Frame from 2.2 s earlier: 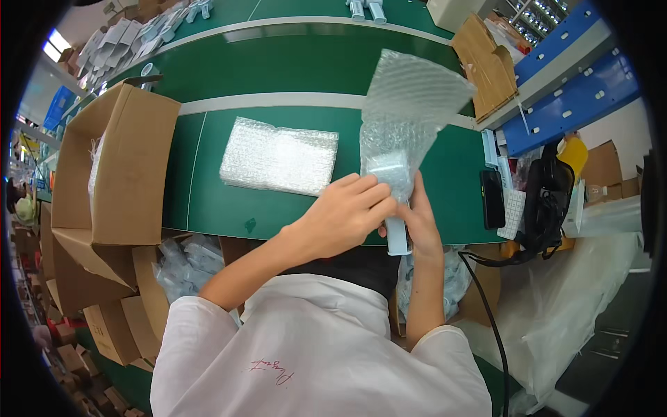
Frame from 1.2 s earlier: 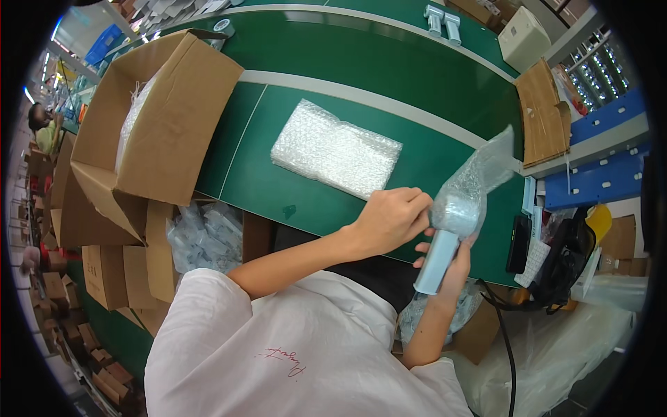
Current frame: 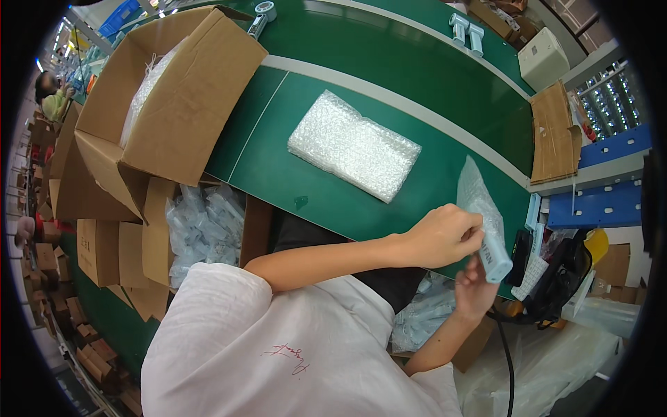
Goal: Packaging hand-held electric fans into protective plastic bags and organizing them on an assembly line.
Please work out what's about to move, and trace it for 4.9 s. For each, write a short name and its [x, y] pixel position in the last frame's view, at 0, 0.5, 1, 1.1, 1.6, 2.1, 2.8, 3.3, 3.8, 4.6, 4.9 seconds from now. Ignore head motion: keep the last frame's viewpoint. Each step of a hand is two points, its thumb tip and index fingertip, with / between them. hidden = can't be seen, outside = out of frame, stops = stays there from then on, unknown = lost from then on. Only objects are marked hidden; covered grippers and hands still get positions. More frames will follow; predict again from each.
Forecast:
light blue handheld fan: [492, 250] [487, 259] [478, 260] [475, 261] [465, 258] [466, 258] [460, 257] [458, 255] [466, 261] [477, 225] [481, 214]
bubble wrap bag: [482, 214] [495, 256] [490, 261] [490, 261] [480, 258] [475, 259] [471, 257] [473, 255] [475, 264] [478, 226] [480, 216]
light blue handheld fan: [261, 19] [261, 19] [261, 19] [261, 19] [261, 19] [261, 19] [261, 19] [261, 19] [261, 19] [261, 19] [356, 31]
left hand: [475, 235]/[462, 239] [491, 244]/[469, 254] [482, 244]/[458, 252] [479, 243]/[454, 252] [465, 244]/[442, 254] [460, 237]/[440, 242] [465, 231]/[442, 241] [463, 233]/[441, 241] [461, 277]/[441, 275] [428, 137]/[436, 134] [352, 51]/[335, 33]
right hand: [494, 255]/[486, 259] [522, 264]/[507, 287] [511, 274]/[498, 293] [510, 275]/[499, 291] [504, 270]/[495, 278] [499, 267]/[483, 283] [494, 266]/[480, 286] [508, 268]/[486, 284] [479, 267]/[441, 268] [464, 254]/[461, 225] [455, 240]/[455, 225]

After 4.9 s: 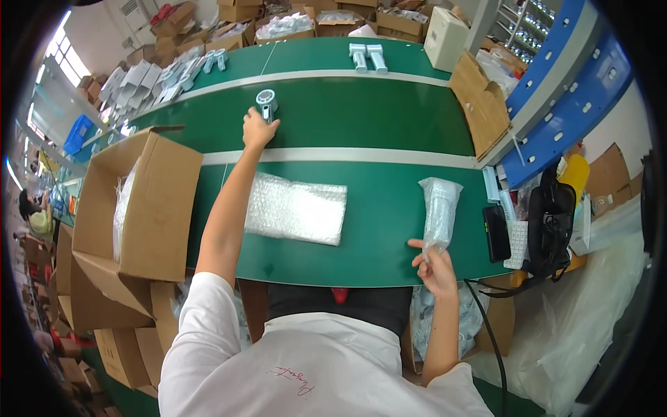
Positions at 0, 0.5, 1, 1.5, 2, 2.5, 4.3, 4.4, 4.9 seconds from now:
light blue handheld fan: [267, 106] [309, 124] [397, 251] [361, 223] [334, 217] [332, 221] [445, 249] [430, 248] [406, 246]
bubble wrap bag: hidden hidden hidden [294, 212] [293, 212] [295, 210] [427, 259] [416, 256] [405, 252]
left hand: [274, 123]/[255, 112] [300, 159]/[302, 141] [334, 225]/[323, 223] [315, 224]/[306, 230] [309, 211]/[304, 229] [300, 204]/[296, 221] [409, 298]/[396, 299] [403, 302]/[394, 303] [339, 258]/[333, 253]
right hand: [424, 249]/[420, 235] [441, 270]/[451, 250] [382, 282]/[378, 247] [368, 259]/[380, 219] [348, 244]/[348, 220] [341, 245]/[345, 225] [433, 287]/[386, 273] [417, 282]/[383, 265] [387, 282]/[374, 281]

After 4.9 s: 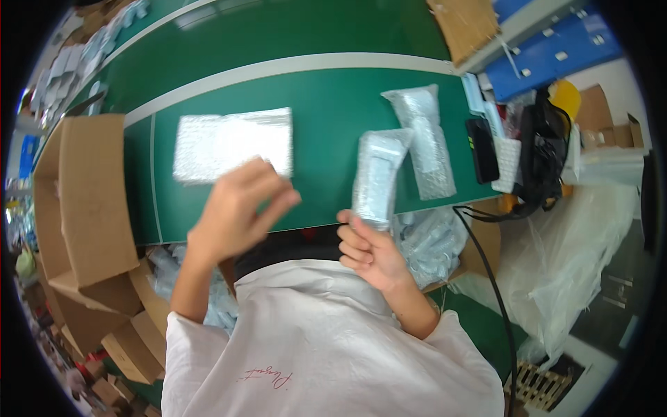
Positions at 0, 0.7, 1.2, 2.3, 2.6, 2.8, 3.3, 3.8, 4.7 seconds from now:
light blue handheld fan: [377, 177] [384, 180] [394, 177] [405, 128] [403, 131] [403, 135] [400, 137] [389, 130] [389, 130]
bubble wrap bag: [377, 179] [384, 181] [394, 179] [403, 129] [402, 134] [403, 139] [399, 141] [387, 138] [387, 138]
light blue handheld fan: [96, 97] [96, 97] [96, 97] [96, 97] [119, 87] [125, 83] [154, 50] [295, 185] [273, 168]
left hand: [292, 200]/[282, 194] [220, 142]/[218, 122] [197, 140]/[182, 123] [175, 112]/[168, 93] [141, 93]/[132, 84] [129, 98]/[118, 95] [161, 74]/[166, 61] [306, 233]/[307, 199] [236, 168]/[232, 174]
right hand: [359, 219]/[343, 219] [367, 229]/[383, 250] [381, 229]/[398, 246] [412, 163]/[423, 157] [425, 183]/[438, 175] [427, 191]/[438, 181] [424, 203]/[431, 189] [318, 207]/[344, 153] [298, 190]/[300, 158]

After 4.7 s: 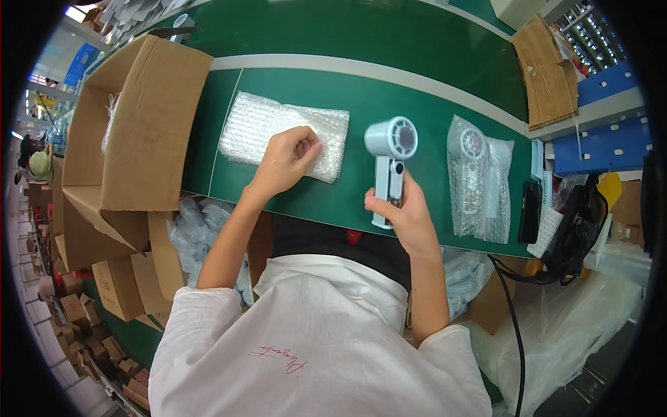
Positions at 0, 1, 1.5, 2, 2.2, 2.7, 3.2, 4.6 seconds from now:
light blue handheld fan: [390, 167] [352, 148] [431, 168] [490, 231] [477, 242] [435, 216] [433, 221] [504, 190]
bubble wrap bag: [285, 133] [270, 130] [334, 131] [373, 159] [380, 162] [375, 164] [371, 161] [493, 198]
left hand: [318, 149]/[311, 154] [328, 114]/[323, 116] [373, 96]/[365, 103] [415, 197]/[414, 195] [412, 199]/[411, 195] [398, 195]/[399, 189] [401, 180]/[399, 182] [498, 158]/[495, 157]
right hand: [376, 192]/[381, 164] [366, 178]/[370, 146] [422, 203]/[437, 163] [471, 252]/[480, 226] [460, 265]/[472, 242] [424, 241]/[440, 219] [418, 244]/[436, 222] [503, 269]/[518, 210]

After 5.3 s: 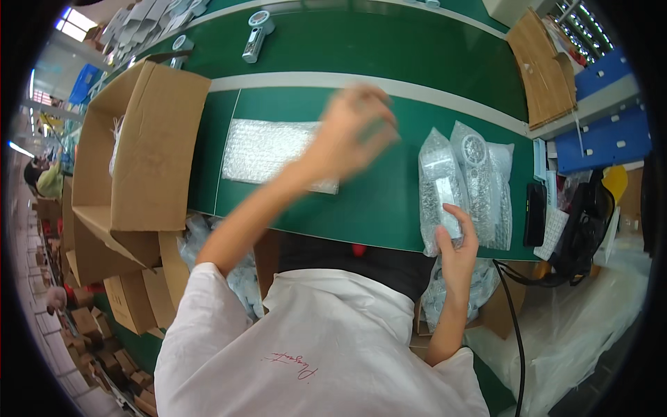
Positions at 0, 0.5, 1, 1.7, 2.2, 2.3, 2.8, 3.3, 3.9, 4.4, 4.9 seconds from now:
light blue handheld fan: [443, 190] [459, 150] stops
bubble wrap bag: [442, 193] [455, 154] [457, 160] stops
light blue handheld fan: [256, 35] [260, 36] [396, 143] [407, 201] [396, 191] [393, 184] [333, 155] [326, 167] [443, 167] [435, 179] [424, 170]
bubble wrap bag: hidden hidden hidden [282, 154] [282, 154] [283, 155] [280, 154] [284, 149] [411, 117] [429, 168] [422, 178]
light blue handheld fan: [180, 51] [180, 51] [180, 51] [180, 51] [180, 51] [180, 51] [180, 51] [180, 51] [180, 51] [180, 51] [247, 28]
left hand: [381, 136]/[384, 126] [259, 48]/[247, 47] [343, 194]/[343, 155] [326, 172]/[315, 164] [318, 162]/[311, 163] [315, 162]/[309, 165] [291, 143]/[293, 151] [296, 142]/[297, 148] [443, 158]/[437, 158] [475, 198]/[470, 190] [263, 46]/[246, 29]
right hand: [437, 234]/[441, 209] [444, 198]/[447, 176] [382, 220]/[420, 164] [396, 233]/[399, 200] [391, 214]/[403, 180] [388, 207]/[403, 172] [356, 189]/[355, 155] [354, 199]/[345, 172] [467, 206]/[448, 173] [496, 241]/[469, 201] [447, 220]/[420, 203]

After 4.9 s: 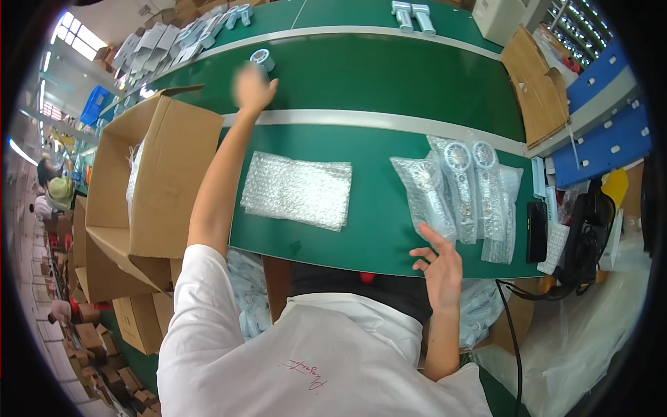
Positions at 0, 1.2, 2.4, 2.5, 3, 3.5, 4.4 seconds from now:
light blue handheld fan: [260, 67] [412, 248] [328, 206] [325, 205] [351, 195] [413, 198] [421, 209]
bubble wrap bag: hidden [300, 189] [295, 186] [294, 187] [324, 149] [404, 195] [418, 208]
left hand: [274, 82]/[258, 66] [345, 210]/[343, 201] [299, 180]/[300, 184] [299, 178]/[300, 184] [340, 208]/[339, 209] [405, 128]/[406, 137] [450, 232]/[475, 223]
right hand: [450, 246]/[424, 231] [394, 279]/[408, 240] [343, 229]/[343, 202] [346, 228]/[343, 202] [364, 221]/[369, 191] [432, 261]/[448, 221] [454, 235]/[470, 221]

